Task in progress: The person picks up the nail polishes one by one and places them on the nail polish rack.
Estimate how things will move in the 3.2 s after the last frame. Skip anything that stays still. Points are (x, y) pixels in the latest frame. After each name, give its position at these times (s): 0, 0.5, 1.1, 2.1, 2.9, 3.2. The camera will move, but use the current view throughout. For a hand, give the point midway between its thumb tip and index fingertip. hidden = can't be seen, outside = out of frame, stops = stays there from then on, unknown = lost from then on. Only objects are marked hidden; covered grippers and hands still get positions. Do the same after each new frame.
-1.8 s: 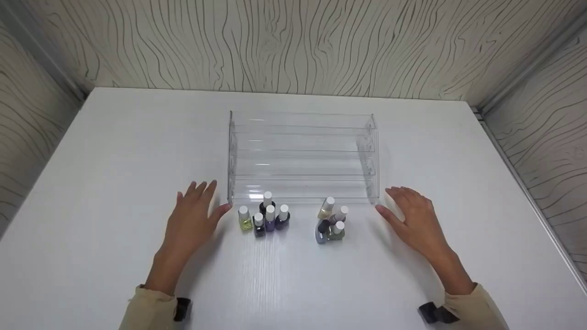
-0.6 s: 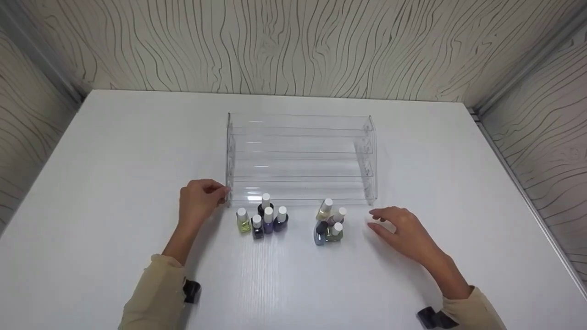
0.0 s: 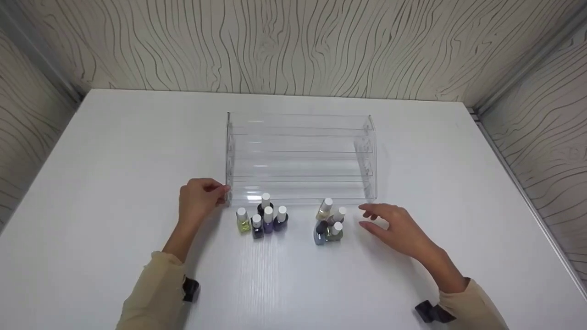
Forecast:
mauve nail polish bottle with white cap: (338, 216) (338, 216) (338, 216) (339, 217) (349, 200) (345, 185)
right hand: (367, 225) (360, 221) (347, 223) (346, 224) (358, 205) (356, 191)

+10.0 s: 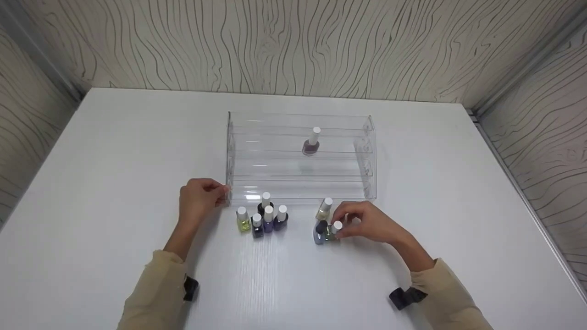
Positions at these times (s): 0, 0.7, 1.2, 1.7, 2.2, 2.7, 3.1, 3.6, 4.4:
olive green nail polish bottle with white cap: (335, 231) (335, 230) (335, 228) (338, 225) (341, 217) (346, 209) (348, 200) (348, 191) (350, 178)
right hand: (342, 238) (342, 236) (344, 234) (346, 229) (351, 222) (355, 214) (357, 205) (357, 195) (360, 183)

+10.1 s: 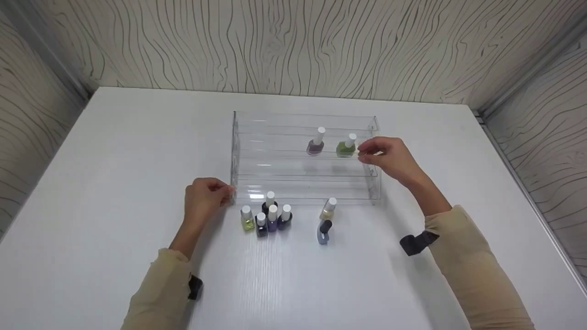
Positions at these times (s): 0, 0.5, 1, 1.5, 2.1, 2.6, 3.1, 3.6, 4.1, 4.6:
right hand: (365, 162) (360, 176) (353, 191) (347, 203) (341, 210) (339, 212) stops

